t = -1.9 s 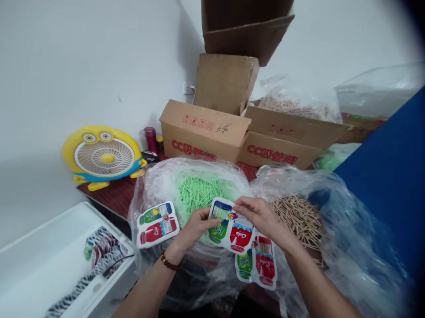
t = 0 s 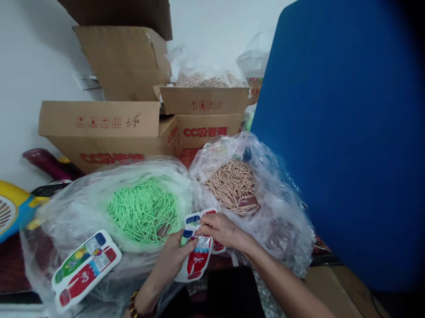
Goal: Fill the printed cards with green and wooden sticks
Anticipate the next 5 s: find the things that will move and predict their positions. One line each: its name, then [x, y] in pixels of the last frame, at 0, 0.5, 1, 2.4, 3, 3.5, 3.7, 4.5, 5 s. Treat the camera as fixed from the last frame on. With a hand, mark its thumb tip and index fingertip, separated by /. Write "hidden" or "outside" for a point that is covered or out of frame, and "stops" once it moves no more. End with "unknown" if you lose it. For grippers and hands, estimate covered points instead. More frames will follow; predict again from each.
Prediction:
printed cola and green soda card pouch: [193, 253] [196, 256] [187, 259] [190, 261] [197, 264] [192, 253] [193, 252] [189, 242] [186, 243]
bunch of wooden sticks: hidden hidden hidden [239, 194] [212, 213] [208, 220] [201, 234] [195, 230] [192, 229]
left hand: [198, 240]/[200, 240] [201, 240]/[199, 246] [191, 242]/[191, 245] [193, 245]/[193, 248] [201, 246]/[203, 247] [198, 241]/[199, 238] [197, 236]/[198, 235] [191, 238]/[189, 228] [187, 232]/[187, 228]
right hand: [196, 232]/[206, 237] [225, 195]/[230, 197] unknown

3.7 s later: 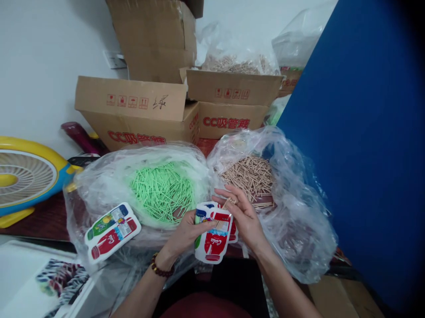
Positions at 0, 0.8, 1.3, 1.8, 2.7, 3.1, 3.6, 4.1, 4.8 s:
printed cola and green soda card pouch: [212, 236] [208, 226] [205, 227] [203, 229] [208, 237] [210, 240] stops
bunch of wooden sticks: [223, 221] [215, 216] [211, 215] [207, 217] [217, 230] [218, 232] [219, 231] [219, 231] [219, 227]
single wooden stick: hidden hidden hidden hidden [237, 192] [226, 202] [220, 206] [218, 211] hidden
left hand: [217, 223]/[217, 222] [211, 223]/[208, 214] [206, 217]/[206, 213] [203, 216]/[203, 212] [212, 231]/[215, 227] [215, 233]/[218, 228] [214, 226]/[216, 221] [213, 222]/[217, 219] [215, 220]/[217, 221]
right hand: [227, 206]/[223, 193] [212, 221]/[212, 214] [211, 224]/[214, 223] [255, 196]/[255, 197] [241, 187]/[236, 192] [232, 191]/[229, 198] [222, 199]/[220, 198] [221, 205]/[223, 205] [224, 214]/[220, 217]

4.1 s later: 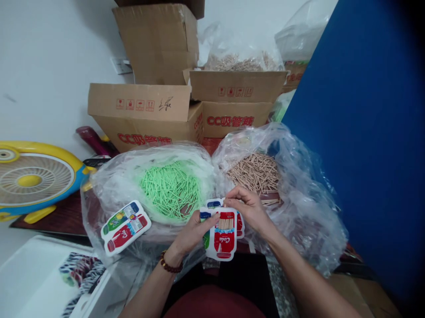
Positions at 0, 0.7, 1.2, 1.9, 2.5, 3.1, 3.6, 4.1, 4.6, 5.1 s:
printed cola and green soda card pouch: [220, 233] [220, 231] [224, 230] [222, 220] [217, 221] stops
printed cola and green soda card pouch: [125, 228] [125, 228] [125, 228] [125, 228] [127, 228] [126, 226] [120, 222] [116, 219] [112, 215] [129, 228]
bunch of wooden sticks: [226, 224] [225, 222] [231, 224] [228, 217] [226, 212] stops
left hand: [220, 216]/[223, 214] [221, 214]/[224, 215] [223, 219]/[222, 212] [195, 223]/[195, 210] [124, 220]/[120, 211] [122, 215]/[119, 209] [117, 210]/[115, 212] unknown
right hand: [227, 200]/[229, 200] [230, 209]/[226, 212] [234, 215]/[234, 219] [215, 206]/[214, 206] [173, 205]/[172, 205] [179, 189]/[174, 191] [173, 197]/[174, 198] [172, 198]/[172, 200] [174, 199]/[178, 202] [173, 203]/[174, 201]

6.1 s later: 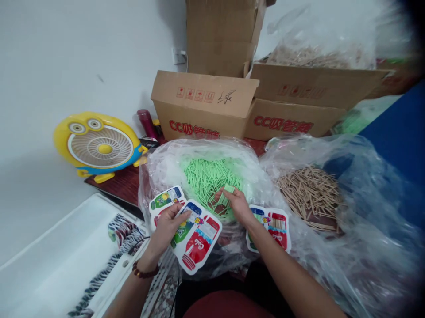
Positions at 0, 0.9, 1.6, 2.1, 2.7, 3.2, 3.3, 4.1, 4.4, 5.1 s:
printed cola and green soda card pouch: [194, 235] [210, 248] [216, 249] [223, 250] [219, 236] [218, 220] [217, 220] [221, 215] [230, 215] [252, 218]
bunch of green sticks: [226, 195] [225, 199] [232, 197] [235, 199] [228, 197] [211, 204] [209, 206] [211, 204] [222, 203] [239, 205]
left hand: [191, 213]/[189, 214] [205, 221]/[205, 224] [213, 220]/[210, 229] [217, 220]/[212, 232] [218, 209]/[217, 215] [208, 201]/[209, 206] [207, 201]/[208, 206] [207, 196]/[210, 203] [219, 195]/[221, 202] [244, 210]/[242, 208]
right hand: [223, 190]/[222, 190] [222, 197]/[221, 198] [235, 190]/[236, 188] [238, 193]/[238, 190] [225, 197]/[223, 196] [212, 182]/[208, 186] [210, 182]/[206, 186] [225, 200]/[215, 196] [235, 200]/[229, 197] [258, 199]/[255, 202]

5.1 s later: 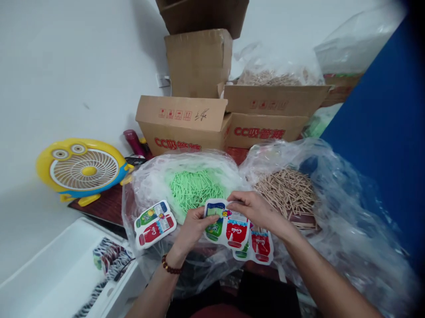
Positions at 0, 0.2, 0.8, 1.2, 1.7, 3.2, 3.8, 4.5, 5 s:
printed cola and green soda card pouch: [227, 224] [231, 222] [241, 227] [243, 230] [243, 232] [243, 249] [239, 251] stops
bunch of green sticks: [215, 213] [219, 214] [231, 217] [233, 221] [232, 222] hidden hidden hidden hidden
left hand: [220, 217]/[220, 216] [227, 221]/[226, 214] [241, 226]/[238, 219] [242, 229]/[238, 222] [243, 231]/[238, 221] [250, 238]/[247, 239] [246, 239]/[243, 240] stops
right hand: [231, 206]/[229, 209] [237, 208]/[237, 212] [249, 211]/[250, 214] [250, 216]/[252, 218] [249, 220]/[251, 222] [274, 211]/[270, 204] [301, 218]/[297, 217] [300, 210]/[296, 213] [296, 208]/[291, 202]

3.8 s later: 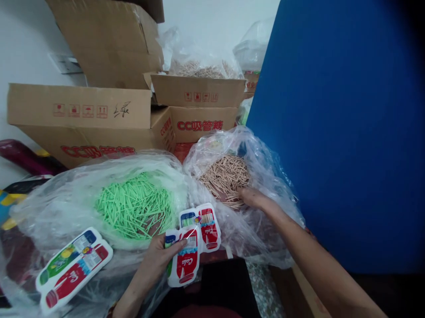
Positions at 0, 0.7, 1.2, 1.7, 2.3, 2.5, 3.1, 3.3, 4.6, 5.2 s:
printed cola and green soda card pouch: [182, 256] [183, 258] [183, 259] [184, 258] [183, 259] [182, 260] [202, 248] [209, 249] [206, 236] [201, 239]
bunch of wooden sticks: hidden hidden [239, 193] [236, 193] [238, 188] [239, 189] [240, 189] [230, 197] [213, 226] [208, 229]
left hand: [187, 241]/[187, 241] [188, 242]/[188, 243] [187, 243]/[187, 244] [189, 242]/[189, 242] [187, 243]/[188, 242] [187, 243]/[188, 244] [208, 234]/[211, 233] [213, 235]/[214, 233] [211, 224]/[210, 223] [205, 225]/[206, 225]
right hand: [240, 198]/[238, 198] [238, 191]/[236, 195] [235, 190]/[232, 186] [234, 191]/[230, 190] [231, 187]/[234, 192] [234, 186]/[235, 189] [241, 186]/[240, 182] [232, 193]/[230, 190] [213, 205]/[206, 205] [217, 209]/[208, 214]

